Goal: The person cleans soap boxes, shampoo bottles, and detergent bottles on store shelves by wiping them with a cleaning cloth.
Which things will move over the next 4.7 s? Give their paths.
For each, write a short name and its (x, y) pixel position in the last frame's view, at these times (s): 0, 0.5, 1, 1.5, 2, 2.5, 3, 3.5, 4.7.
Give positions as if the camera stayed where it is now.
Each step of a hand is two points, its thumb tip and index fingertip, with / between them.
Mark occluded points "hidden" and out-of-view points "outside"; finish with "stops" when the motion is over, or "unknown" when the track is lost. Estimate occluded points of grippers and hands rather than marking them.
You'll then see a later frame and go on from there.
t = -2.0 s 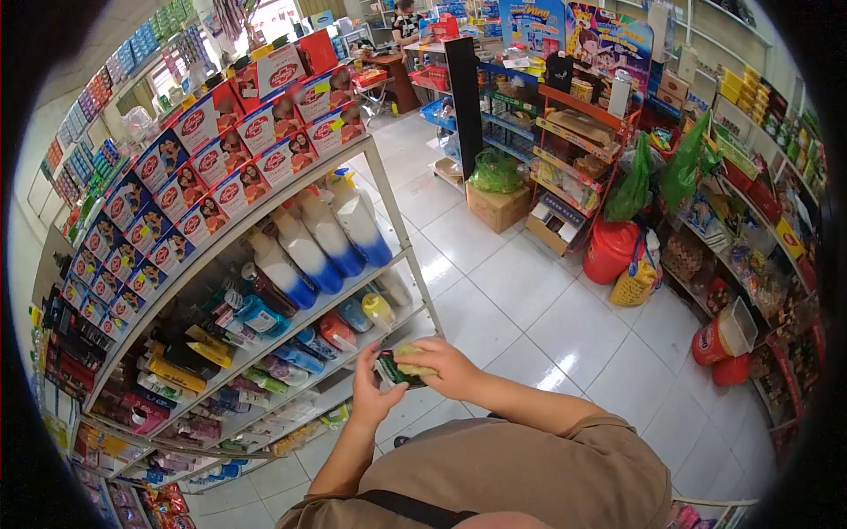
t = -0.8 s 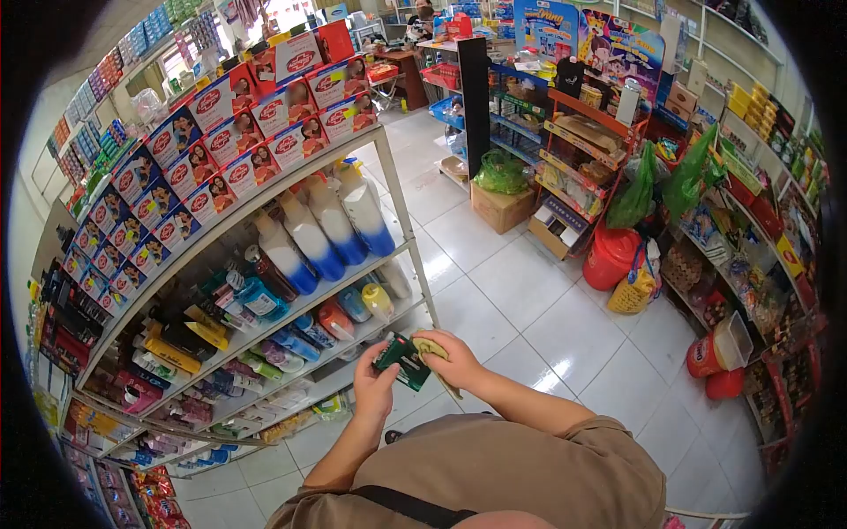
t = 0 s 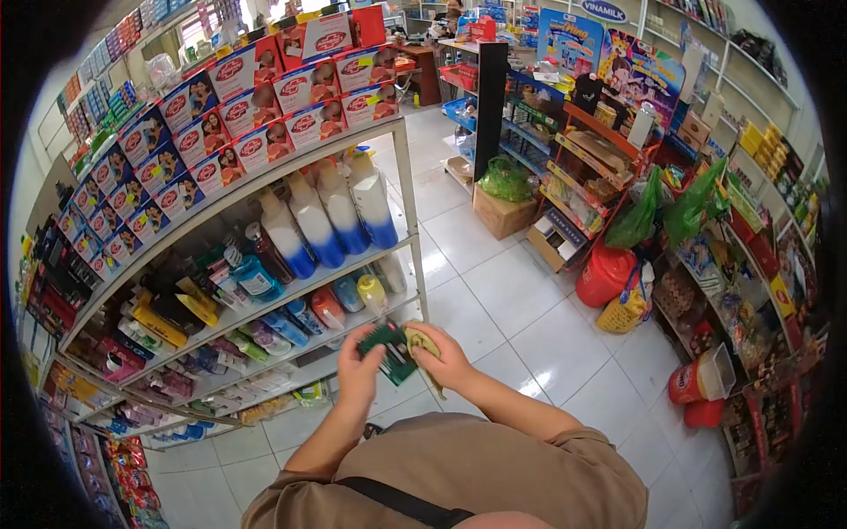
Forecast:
yellow-green cleaning cloth: (422, 348) (417, 341) (411, 345) (421, 357) (440, 381) (442, 396) (474, 349) (454, 371) (399, 371)
green Romano soap box: (389, 353) (413, 367) (401, 359) (387, 335) (425, 353) (430, 364) (441, 364) (436, 384) (58, 299)
left hand: (384, 349)/(373, 327) (415, 364)/(404, 327) (390, 347)/(387, 328) (373, 344)/(353, 316) (429, 390)/(400, 342) (431, 393)/(414, 348) (443, 390)/(420, 347) (457, 398)/(428, 354) (65, 306)/(58, 313)
right hand: (416, 351)/(410, 326) (413, 354)/(406, 334) (411, 363)/(401, 343) (433, 332)/(429, 312) (451, 321)/(429, 324) (462, 340)/(418, 345) (462, 347)/(465, 331) (452, 388)/(439, 371) (394, 354)/(386, 342)

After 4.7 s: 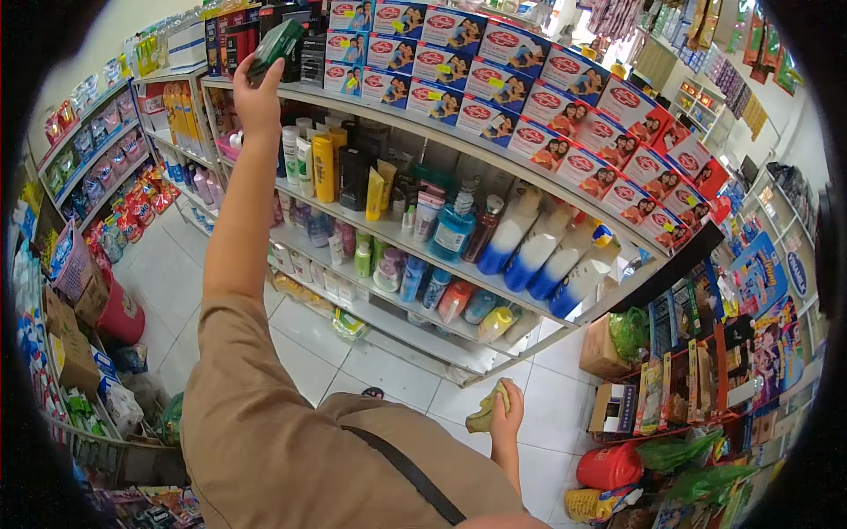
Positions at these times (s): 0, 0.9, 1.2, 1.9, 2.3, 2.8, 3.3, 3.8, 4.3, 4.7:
yellow-green cleaning cloth: (487, 410) (469, 392) (472, 393) (462, 398) (458, 387) (454, 389) (454, 391) (450, 392) (445, 392) (443, 397)
green Romano soap box: (275, 49) hidden hidden hidden (315, 29) (311, 29) (304, 37) (308, 31) stops
left hand: (278, 62)/(258, 57) (321, 26)/(316, 14) (320, 24)/(310, 15) (316, 24)/(307, 26) (317, 31)/(304, 28) (303, 31)/(303, 27) (284, 37)/(289, 29) (280, 35)/(294, 23) (301, 23)/(299, 28) (305, 24)/(301, 20)
right hand: (499, 396)/(503, 383) (463, 386)/(468, 375) (466, 392)/(471, 380) (462, 387)/(466, 377) (454, 382)/(459, 372) (449, 384)/(453, 373) (449, 386)/(452, 376) (446, 388)/(449, 378) (441, 389)/(445, 378) (438, 394)/(440, 385)

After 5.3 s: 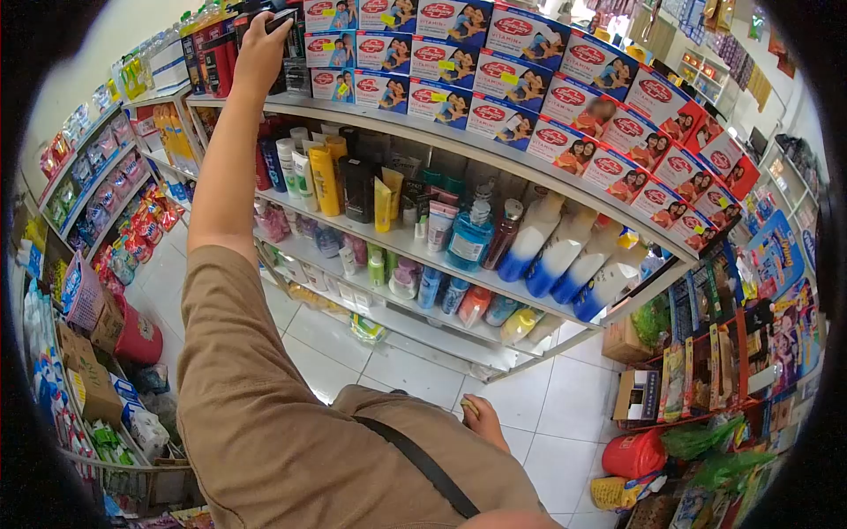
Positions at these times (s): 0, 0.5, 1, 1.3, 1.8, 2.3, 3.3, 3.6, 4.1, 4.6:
yellow-green cleaning cloth: (470, 409) (468, 407) (480, 382) (473, 398) (483, 413) (484, 416) (601, 438) (580, 448) (596, 457) (615, 456)
black soap box: (279, 21) (272, 23) (431, 252) (497, 367) (493, 382) (494, 385) (565, 436) (575, 427) (562, 464) (573, 460)
left hand: (281, 35)/(292, 17) (266, 36)/(281, 11) (400, 279)/(411, 258) (470, 362)/(494, 336) (344, 71)/(310, 50) (353, 70)/(319, 50) (559, 421)/(569, 417) (567, 415)/(580, 404) (567, 438)/(576, 444) (582, 444)/(583, 435)
right hand: (465, 409)/(466, 399) (463, 408)/(465, 399) (491, 381)/(496, 355) (490, 377)/(498, 352) (495, 395)/(504, 379) (495, 398)/(504, 383) (587, 445)/(608, 426) (563, 461)/(578, 443) (583, 469)/(596, 455) (596, 470)/(609, 457)

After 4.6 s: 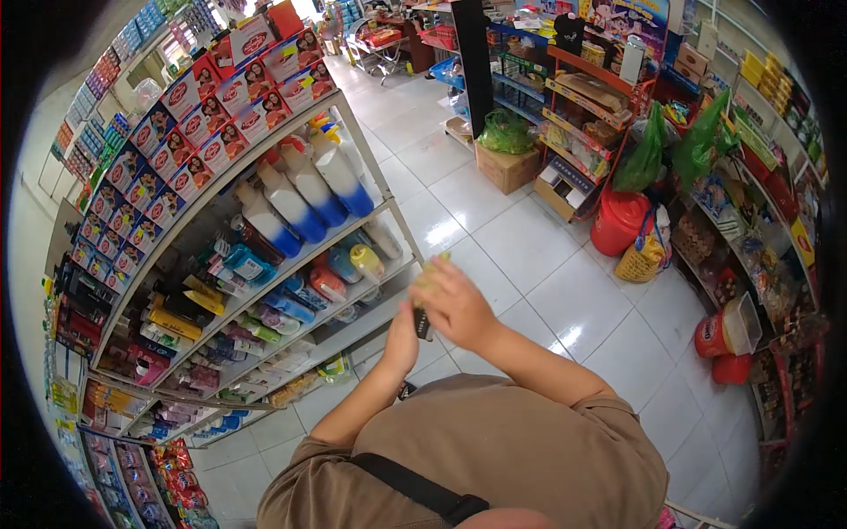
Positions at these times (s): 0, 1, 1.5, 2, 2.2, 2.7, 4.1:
yellow-green cleaning cloth: (429, 282) (414, 303) (385, 304) (388, 292) (393, 274) (402, 273) (434, 325)
black soap box: (421, 317) (399, 287) (374, 282) (378, 283) (394, 296) (406, 312) (296, 292)
left hand: (404, 300)/(422, 288) (384, 287)/(387, 268) (360, 282)/(373, 263) (349, 281)/(363, 257) (365, 293)/(382, 264) (401, 308)/(379, 272) (285, 313)/(272, 311)
right hand: (432, 307)/(416, 289) (416, 315)/(407, 286) (395, 323)/(381, 288) (396, 313)/(384, 276) (401, 296)/(390, 261) (413, 271)/(401, 262) (447, 287)/(432, 289)

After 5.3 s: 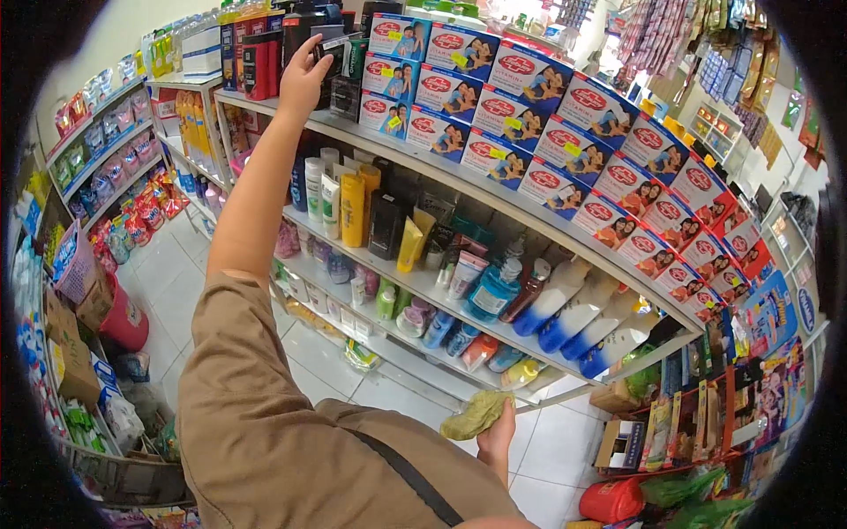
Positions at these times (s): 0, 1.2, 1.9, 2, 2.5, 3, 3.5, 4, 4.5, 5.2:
yellow-green cleaning cloth: (476, 414) (465, 400) (477, 410) (481, 401) (597, 436) (615, 501) (616, 525) (612, 525) (618, 500) (627, 507)
black soap box: (328, 41) (340, 59) hidden hidden hidden hidden hidden hidden hidden hidden
black pump shampoo bottle bundled with a smaller bottle: (304, 53) (311, 61) (231, 100) (227, 119) (549, 414) (587, 475) (590, 490) (601, 481) (606, 493) (582, 496)
left hand: (331, 55)/(323, 36) (325, 77)/(283, 47) (257, 112)/(235, 101) (256, 140)/(250, 121) (516, 436)/(550, 428) (569, 504)/(584, 479) (578, 503)/(584, 495) (584, 510)/(590, 498) (584, 522)/(606, 489) (574, 487)/(575, 490)
right hand: (510, 400)/(502, 392) (499, 386)/(494, 379) (502, 398)/(496, 391) (508, 390)/(502, 380) (568, 457)/(591, 428) (603, 511)/(629, 490) outside outside (604, 512)/(627, 491) (615, 509)/(611, 484)

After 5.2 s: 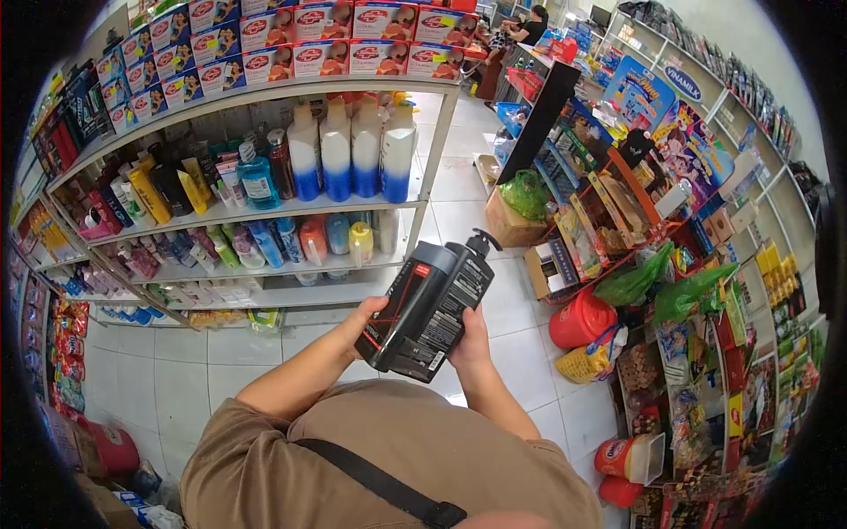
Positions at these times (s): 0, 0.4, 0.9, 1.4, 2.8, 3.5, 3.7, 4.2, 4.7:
yellow-green cleaning cloth: (487, 299) (504, 303) (498, 298) (492, 291) hidden (471, 295) (470, 297) (478, 312) (453, 311)
black pump shampoo bottle bundled with a smaller bottle: (426, 309) (453, 300) (452, 303) (435, 293) (381, 330) (412, 322) (414, 322) (422, 334) (412, 347)
left hand: (385, 298)/(417, 306) (425, 332)/(413, 274) (411, 321)/(422, 293) (402, 319)/(410, 290) (366, 296)/(399, 287) (405, 322)/(394, 287) (409, 318)/(398, 285) (416, 335)/(407, 295) (420, 353)/(413, 314)
right hand: (474, 306)/(457, 283) (480, 300)/(497, 273) (504, 299)/(471, 272) (470, 320)/(482, 279) (404, 325)/(375, 337) (476, 311)/(468, 286) (457, 324)/(460, 294) (464, 314)/(470, 284) (439, 317)/(443, 291)

